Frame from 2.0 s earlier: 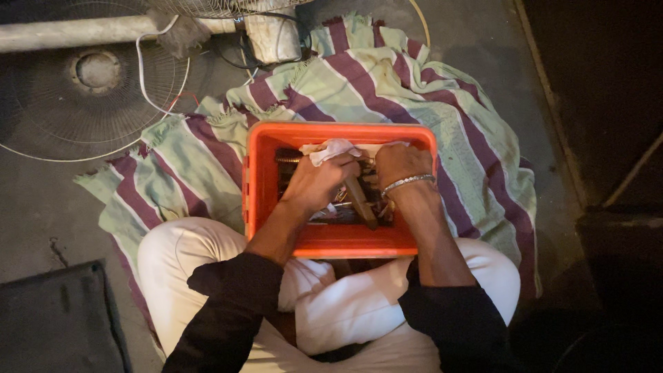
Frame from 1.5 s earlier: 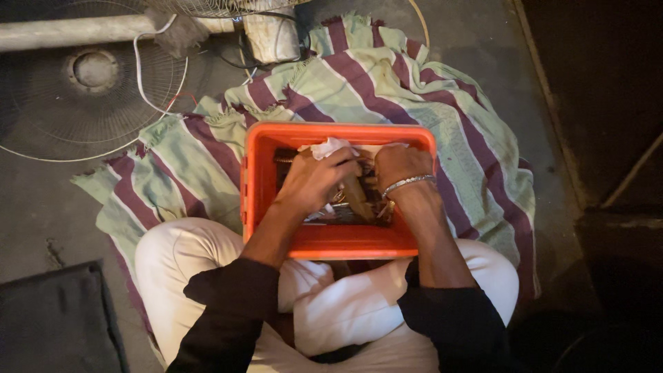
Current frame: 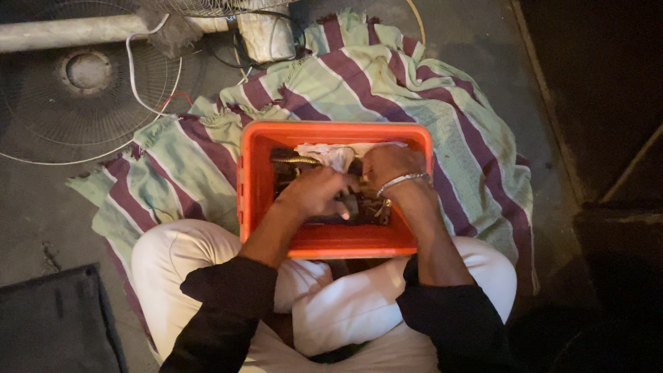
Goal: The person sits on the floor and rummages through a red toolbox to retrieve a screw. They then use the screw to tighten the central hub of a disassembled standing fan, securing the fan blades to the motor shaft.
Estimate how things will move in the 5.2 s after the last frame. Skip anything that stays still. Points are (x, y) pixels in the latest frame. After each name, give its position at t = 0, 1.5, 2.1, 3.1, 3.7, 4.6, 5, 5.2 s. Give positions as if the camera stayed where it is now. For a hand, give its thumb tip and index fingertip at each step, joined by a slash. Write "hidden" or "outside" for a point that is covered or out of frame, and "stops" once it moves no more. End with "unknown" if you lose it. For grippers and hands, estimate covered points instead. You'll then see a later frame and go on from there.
red plastic toolbox: (336, 190) (336, 190) (336, 190) (344, 180) (343, 178) (342, 177) (367, 161) (413, 144)
white rag: (334, 155) (346, 170) (348, 197) (355, 179) stops
red-handled tool: hidden (346, 155) (347, 167) (513, 147) stops
left hand: (345, 214)/(354, 189) (340, 187)/(331, 167) (350, 224)/(348, 212) (310, 155)/(300, 152) (316, 177)/(282, 146) (306, 173)/(271, 161) (339, 168)/(311, 139) (393, 145)/(376, 117)
right hand: (369, 179)/(370, 175) (360, 194)/(374, 177) (348, 179)/(361, 156) (386, 140)/(382, 129) (408, 162)/(453, 138) (415, 151)/(444, 134) (463, 127)/(491, 101) (525, 125)/(568, 100)

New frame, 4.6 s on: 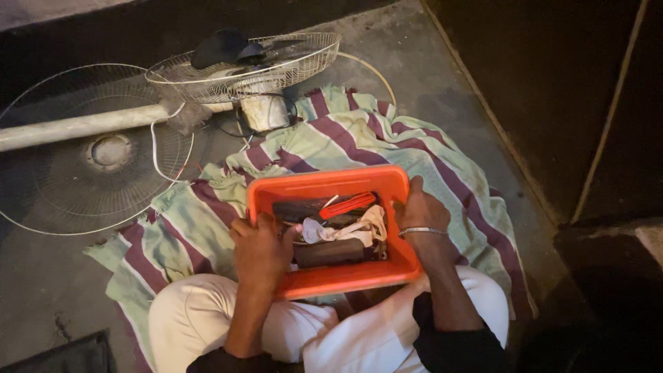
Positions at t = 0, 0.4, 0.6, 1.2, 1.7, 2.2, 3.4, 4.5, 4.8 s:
red plastic toolbox: (334, 231) (354, 215) (392, 197) (480, 189) (492, 191) (488, 179) stops
left hand: (301, 231)/(270, 223) (328, 223)/(303, 202) (369, 200)/(353, 180) (472, 162)/(478, 140) (484, 156)/(489, 144) (488, 194)/(490, 176) (316, 229)/(315, 209) (274, 234)/(267, 225) (251, 230)/(242, 224)
right hand: (393, 203)/(415, 186) (427, 180)/(445, 158) (476, 174)/(503, 152) (544, 205)/(619, 205) (549, 220)/(603, 227) (483, 186)/(487, 186) (316, 219)/(322, 197) (300, 224)/(301, 216) (299, 232)/(298, 223)

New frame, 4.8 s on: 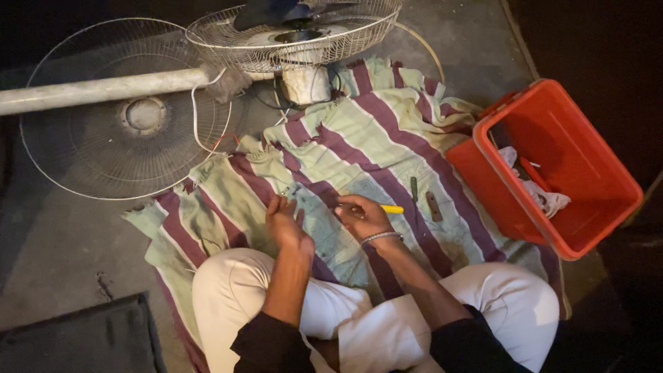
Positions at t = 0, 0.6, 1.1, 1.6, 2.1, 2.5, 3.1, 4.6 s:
standing fan with blue blades: (300, 58) (300, 58) (300, 58) (300, 58) (300, 58) (300, 58) (300, 58) (316, 59)
left hand: (288, 205)/(278, 197) (285, 211)/(281, 199) (319, 210)/(318, 198) (324, 187)/(327, 177) (327, 181)/(332, 168) (331, 186)/(336, 179) (361, 236)/(358, 210) (285, 92)/(272, 76)
right hand: (339, 213)/(338, 203) (335, 223)/(333, 215) (336, 226)/(329, 212) (350, 199)/(347, 188) (357, 199)/(355, 191) (354, 207)/(350, 198) (358, 189)/(354, 188) (326, 99)/(350, 77)

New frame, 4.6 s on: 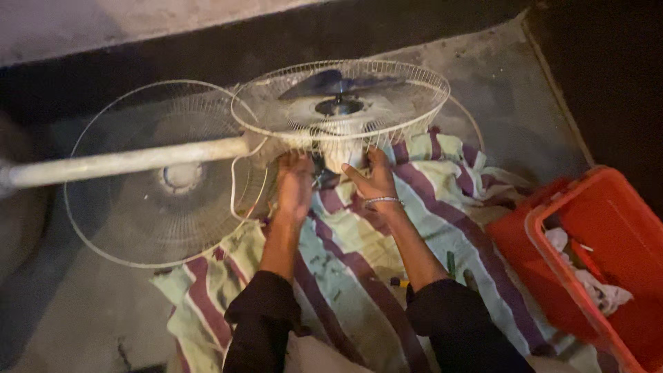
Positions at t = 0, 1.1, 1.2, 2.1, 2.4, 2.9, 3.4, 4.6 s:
red plastic toolbox: (590, 264) (590, 264) (590, 264) (590, 264) (590, 264) (590, 264) (590, 264) (615, 252)
standing fan with blue blades: (340, 122) (363, 168) (374, 188) (373, 225) (377, 224) (382, 219) (376, 214) (370, 228)
left hand: (305, 159)/(294, 144) (290, 199)/(301, 190) (289, 211)/(303, 202) (287, 240)/(309, 222) (286, 236)/(309, 224) (291, 234)/(311, 225) (290, 236)/(312, 226) (271, 248)/(298, 227)
right hand: (345, 166)/(369, 145) (353, 200)/(385, 169) (357, 208)/(386, 176) (371, 215)/(375, 183) (396, 226)/(388, 190) (555, 287)/(517, 232) (505, 260)/(527, 235) (541, 209)/(512, 200)

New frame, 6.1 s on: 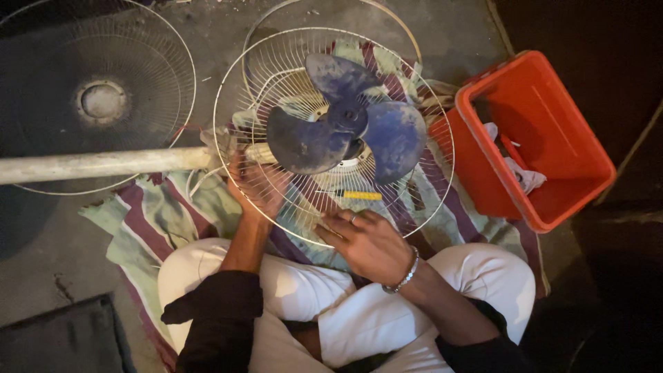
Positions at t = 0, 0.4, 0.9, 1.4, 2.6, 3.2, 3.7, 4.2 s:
standing fan with blue blades: (337, 133) (331, 140) (327, 134) (325, 135) (310, 138) (316, 139) stops
left hand: (234, 154)/(261, 140) (227, 159)/(249, 164) (229, 156)/(243, 180) (234, 159)/(250, 172) (216, 152)/(229, 145) (220, 176)/(215, 160) (250, 205)/(247, 198) (257, 227)/(259, 211)
right hand: (342, 247)/(318, 230) (343, 258)/(328, 242) (324, 182)/(324, 176) (340, 163)/(338, 164) (330, 183)/(330, 172) (324, 195)/(322, 185) (291, 229)/(283, 216) (289, 224)/(285, 205)

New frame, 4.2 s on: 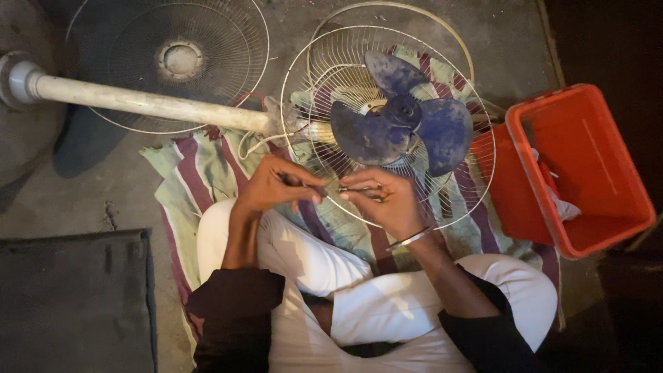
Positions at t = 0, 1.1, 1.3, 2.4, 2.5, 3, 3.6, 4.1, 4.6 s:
small metal screw: (341, 189) hidden hidden (352, 191) (356, 183) (377, 160) stops
left hand: (318, 194)/(323, 180) (289, 171)/(279, 166) (285, 163)/(282, 164) (338, 200)/(342, 192) (352, 183)/(353, 174) (369, 158)/(371, 149) (359, 160)/(368, 153) (357, 161)/(363, 153) (359, 159)/(364, 157)
right hand: (348, 197)/(348, 180) (357, 192)/(359, 182) (364, 187)/(367, 173) (368, 194)/(357, 186) (368, 187)/(361, 176) (385, 168)/(382, 154) (382, 168)/(377, 162) (380, 173)/(382, 153) (381, 167)/(376, 166)

